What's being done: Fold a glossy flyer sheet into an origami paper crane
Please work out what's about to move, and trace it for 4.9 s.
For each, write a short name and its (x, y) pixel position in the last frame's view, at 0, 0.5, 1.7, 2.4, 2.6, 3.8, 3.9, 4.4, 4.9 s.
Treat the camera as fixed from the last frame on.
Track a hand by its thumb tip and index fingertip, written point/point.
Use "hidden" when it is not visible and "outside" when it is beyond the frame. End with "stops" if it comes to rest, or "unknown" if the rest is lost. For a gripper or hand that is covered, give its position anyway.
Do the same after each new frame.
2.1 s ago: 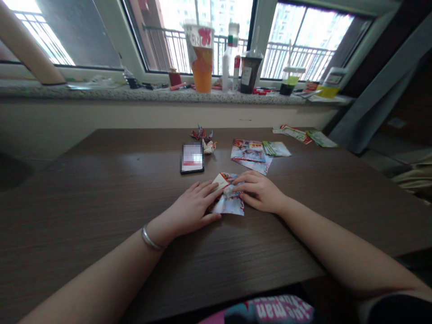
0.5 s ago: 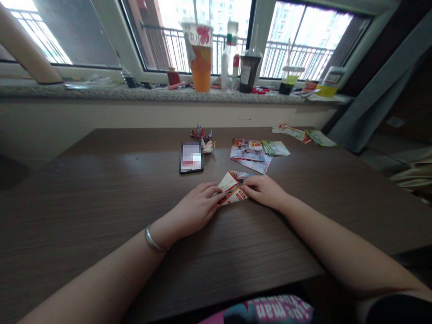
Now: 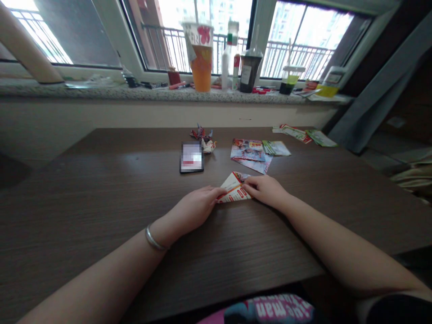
left hand: (216, 200)/(226, 195) (221, 208)/(233, 200) (225, 224)/(239, 203) (223, 219)/(237, 205) (222, 217)/(234, 206) (221, 214)/(228, 214) (220, 214)/(227, 215) (220, 213)/(225, 214) (219, 214)/(230, 206)
right hand: (242, 186)/(245, 191) (244, 188)/(248, 190) (241, 194)/(240, 190) (238, 196)/(241, 196) (238, 195)/(241, 195) (238, 195)/(241, 194) (238, 195)/(241, 194) (236, 196)/(242, 193) (233, 196)/(239, 196)

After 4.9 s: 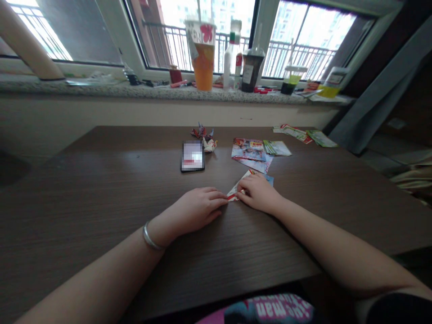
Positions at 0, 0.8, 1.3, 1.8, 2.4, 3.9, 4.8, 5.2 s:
glossy folded flyer sheet: (243, 184) (243, 183) (243, 182) (244, 183) (244, 184) (228, 181) stops
left hand: (221, 212)/(231, 204) (224, 212)/(233, 202) (223, 210)/(230, 205) (218, 209)/(223, 207) (214, 207)/(223, 207) (226, 206)/(228, 207) (229, 205)/(235, 196) (229, 207)/(232, 194)
right hand: (235, 194)/(240, 195) (235, 194)/(240, 194) (234, 194)/(239, 194) (236, 195)/(241, 193) (236, 196)/(242, 194) (234, 198)/(231, 197) (235, 196)/(233, 193) (236, 194)/(234, 194)

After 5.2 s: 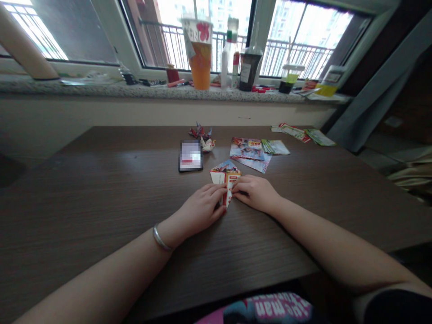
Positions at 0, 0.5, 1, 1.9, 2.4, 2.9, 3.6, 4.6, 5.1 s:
left hand: (226, 207)/(229, 194) (225, 207)/(229, 194) (227, 207)/(228, 191) (228, 208)/(228, 189) (228, 208)/(229, 190) (227, 210)/(229, 190) (228, 216)/(229, 189) stops
right hand: (234, 194)/(232, 194) (233, 190)/(228, 188) (233, 191)/(228, 189) (235, 198)/(232, 199) (235, 191)/(233, 190) (238, 184)/(237, 180) (239, 184)/(240, 181) (233, 216)/(229, 216) (234, 204)/(230, 205)

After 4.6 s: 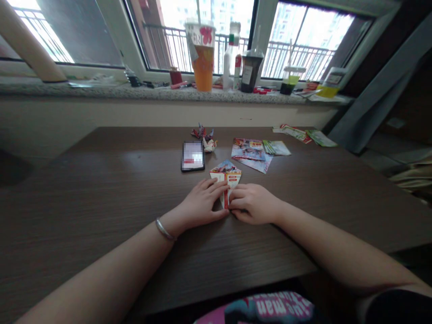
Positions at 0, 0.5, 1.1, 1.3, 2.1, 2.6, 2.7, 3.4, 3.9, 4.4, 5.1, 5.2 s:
glossy folded flyer sheet: (226, 181) (226, 181) (226, 182) (226, 184) (229, 190) stops
left hand: (230, 212)/(230, 187) (229, 213)/(230, 187) (229, 215)/(232, 189) (227, 215)/(233, 193) (227, 212)/(229, 186) (227, 211)/(226, 184) (226, 211)/(225, 183) (226, 212)/(221, 177) (211, 181)/(212, 165) (211, 195)/(215, 187) (201, 195)/(202, 194) (202, 195)/(202, 194)
right hand: (234, 212)/(231, 212) (235, 201)/(232, 201) (240, 183)/(240, 175) (240, 183)/(239, 175) (239, 184)/(235, 177) (247, 177)/(243, 183) (244, 181)/(245, 185) (242, 207)/(233, 176) (243, 204)/(235, 176) (245, 204)/(237, 179) (252, 200)/(244, 191) (252, 199)/(244, 191)

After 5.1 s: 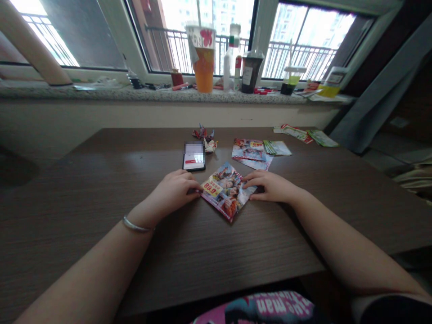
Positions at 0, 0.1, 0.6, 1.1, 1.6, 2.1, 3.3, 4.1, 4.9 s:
glossy folded flyer sheet: (228, 191) (228, 190) (228, 189) (228, 186) (230, 184) (230, 179) (224, 183) (225, 184) (225, 179)
left hand: (200, 193)/(201, 193) (201, 193)/(201, 193) (202, 193)/(201, 192) (202, 193)/(202, 190) (202, 192)/(204, 192) (203, 191)/(203, 191) (210, 188)/(196, 188) (203, 190)/(198, 190) (207, 187)/(213, 188)
right hand: (250, 199)/(242, 190) (251, 198)/(242, 190) (254, 191)/(243, 189) (254, 187)/(251, 189) (256, 185)/(251, 187) (256, 185)/(253, 188) (241, 188)/(244, 180) (249, 186)/(244, 180) (246, 184)/(244, 184)

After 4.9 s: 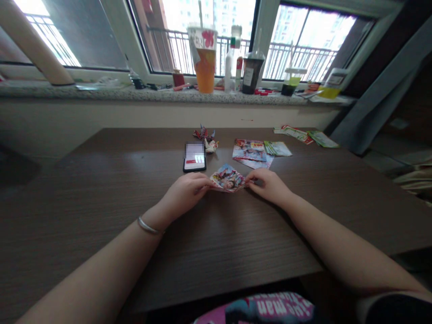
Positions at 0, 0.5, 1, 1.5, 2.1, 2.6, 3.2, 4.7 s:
left hand: (209, 187)/(215, 188) (212, 196)/(220, 199) (218, 205)/(220, 202) (218, 207)/(230, 201) (225, 216)/(221, 205) (221, 196)/(217, 201) (216, 191)/(213, 195) (213, 187)/(208, 192)
right hand: (248, 184)/(245, 184) (244, 195)/(241, 196) (239, 204)/(236, 202) (239, 203)/(235, 202) (238, 200)/(236, 202) (237, 200)/(232, 199) (238, 197)/(232, 197) (234, 197)/(230, 196)

